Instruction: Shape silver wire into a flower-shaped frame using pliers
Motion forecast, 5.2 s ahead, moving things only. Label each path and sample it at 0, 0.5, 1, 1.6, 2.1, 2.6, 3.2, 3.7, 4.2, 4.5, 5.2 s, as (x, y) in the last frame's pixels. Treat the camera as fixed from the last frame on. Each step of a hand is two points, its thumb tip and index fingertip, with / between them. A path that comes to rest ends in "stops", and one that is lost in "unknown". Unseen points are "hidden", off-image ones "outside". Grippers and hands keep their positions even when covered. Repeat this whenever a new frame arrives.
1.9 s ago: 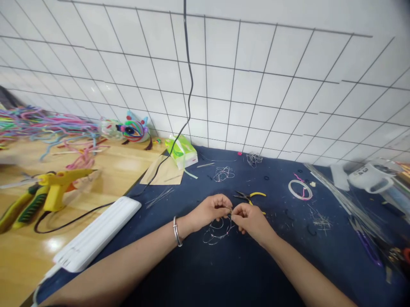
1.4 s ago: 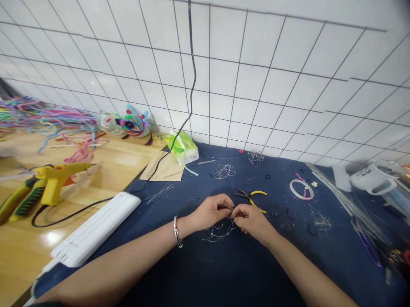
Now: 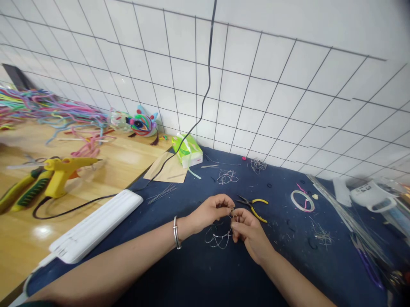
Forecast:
right hand: (234, 223)/(234, 216) (232, 227)/(231, 216) (231, 227)/(233, 221) (228, 231)/(231, 219) (227, 237)/(234, 225) (229, 233)/(234, 224) (231, 234)/(234, 224) (233, 234)/(235, 224) (233, 227)/(235, 224) (233, 224)/(235, 227) (235, 223)/(235, 226)

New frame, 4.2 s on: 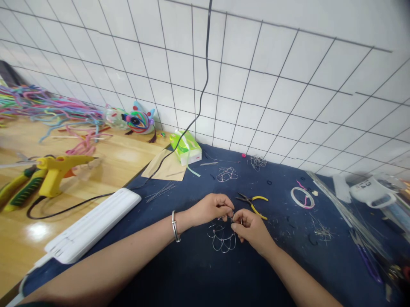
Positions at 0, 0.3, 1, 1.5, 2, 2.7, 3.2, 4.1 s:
silver wire flower frame: (222, 235) (223, 234) (223, 233) (223, 227) (218, 220) (215, 220) (211, 221) (210, 222)
yellow-handled needle-nose pliers: (253, 203) (253, 203) (253, 203) (253, 203) (254, 202) (241, 214) (237, 215) (234, 215)
left hand: (233, 210)/(235, 211) (233, 211)/(235, 210) (233, 213)/(235, 212) (231, 208)/(231, 209) (224, 202)/(226, 202) (225, 201)/(225, 202) (224, 203)/(224, 204) (222, 204)/(224, 206)
right hand: (234, 225)/(235, 221) (233, 222)/(235, 224) (235, 221)/(235, 224) (247, 209)/(244, 208) (254, 206)/(255, 204) (242, 222)/(239, 209) (242, 223)/(235, 211) (241, 221)/(232, 211)

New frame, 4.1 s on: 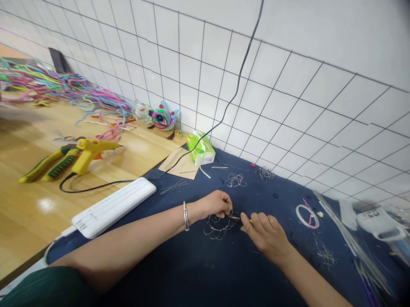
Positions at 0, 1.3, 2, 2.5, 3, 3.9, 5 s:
silver wire flower frame: (218, 224) (216, 226) (219, 223) (224, 218) (228, 214) (231, 213) (234, 212)
yellow-handled needle-nose pliers: (244, 221) (243, 221) (246, 220) (246, 218) (249, 220) (249, 221) (254, 216)
left hand: (232, 209)/(232, 211) (228, 213)/(231, 214) (231, 207)/(232, 208) (233, 201)/(234, 203) (236, 199)/(235, 201) stops
right hand: (249, 228)/(241, 217) (252, 228)/(241, 219) (245, 227)/(244, 215) (243, 225)/(246, 214) (244, 225)/(248, 216) (245, 226)/(246, 222) (252, 219)/(253, 213)

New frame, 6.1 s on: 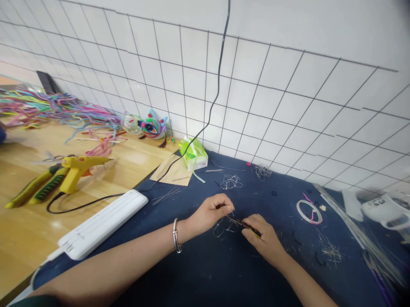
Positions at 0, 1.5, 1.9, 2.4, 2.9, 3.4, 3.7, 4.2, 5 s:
yellow-handled needle-nose pliers: (245, 225) (246, 227) (248, 223) (247, 224) (248, 224) (248, 225) (248, 225) (249, 226) (254, 225)
right hand: (245, 231)/(242, 228) (247, 229)/(245, 237) (249, 228)/(246, 225) (249, 230)/(245, 228) (249, 229)/(246, 230) (249, 229)/(247, 231) (249, 230)/(247, 231) (250, 231)/(248, 231) (255, 229)/(253, 226)

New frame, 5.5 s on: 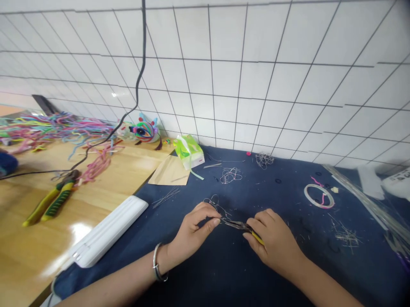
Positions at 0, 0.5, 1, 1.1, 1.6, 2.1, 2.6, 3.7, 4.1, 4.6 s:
silver wire flower frame: (217, 210) (215, 218) (215, 219) (215, 219) (217, 219) stops
yellow-handled needle-nose pliers: (248, 229) (241, 233) (239, 235) (239, 235) (239, 238) (241, 233) (244, 230) stops
left hand: (217, 221)/(221, 219) (211, 223)/(211, 226) (213, 227)/(212, 230) (214, 227)/(213, 230) (214, 225)/(212, 230) (214, 226)/(213, 229) (214, 222)/(212, 226) (217, 230)/(214, 234) (218, 235)/(218, 239) (218, 238)/(218, 243)
right hand: (249, 233)/(249, 229) (245, 238)/(243, 232) (241, 240)/(241, 236) (241, 241)/(242, 237) (241, 241)/(240, 236) (243, 237)/(242, 230) (245, 233)/(246, 227) (245, 237)/(245, 228) (246, 235)/(246, 227) (245, 236)/(247, 231)

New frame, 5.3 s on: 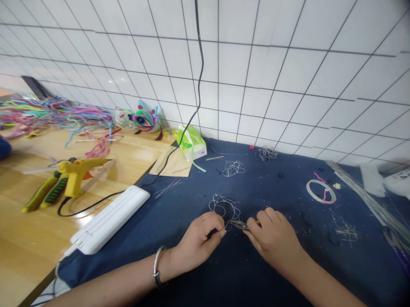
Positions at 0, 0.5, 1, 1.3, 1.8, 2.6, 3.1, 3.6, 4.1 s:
silver wire flower frame: (224, 210) (224, 210) (224, 210) (223, 212) (226, 218) (231, 230) (235, 220) (234, 215) (231, 224)
yellow-handled needle-nose pliers: (249, 226) (249, 226) (267, 201) (267, 201) (271, 202) stops
left hand: (223, 231)/(223, 237) (222, 231)/(223, 236) (224, 228)/(225, 232) (224, 226)/(224, 231) (225, 223)/(225, 227) (230, 202)/(228, 206) (227, 197)/(229, 200) (227, 203)/(234, 196) (229, 208)/(228, 208)
right hand: (248, 228)/(252, 227) (249, 230)/(253, 229) (265, 206)/(267, 198) (264, 208)/(263, 192) (245, 223)/(235, 214) (244, 218)/(242, 226) (247, 205)/(243, 211) (250, 206)/(246, 210) (251, 206)/(244, 211)

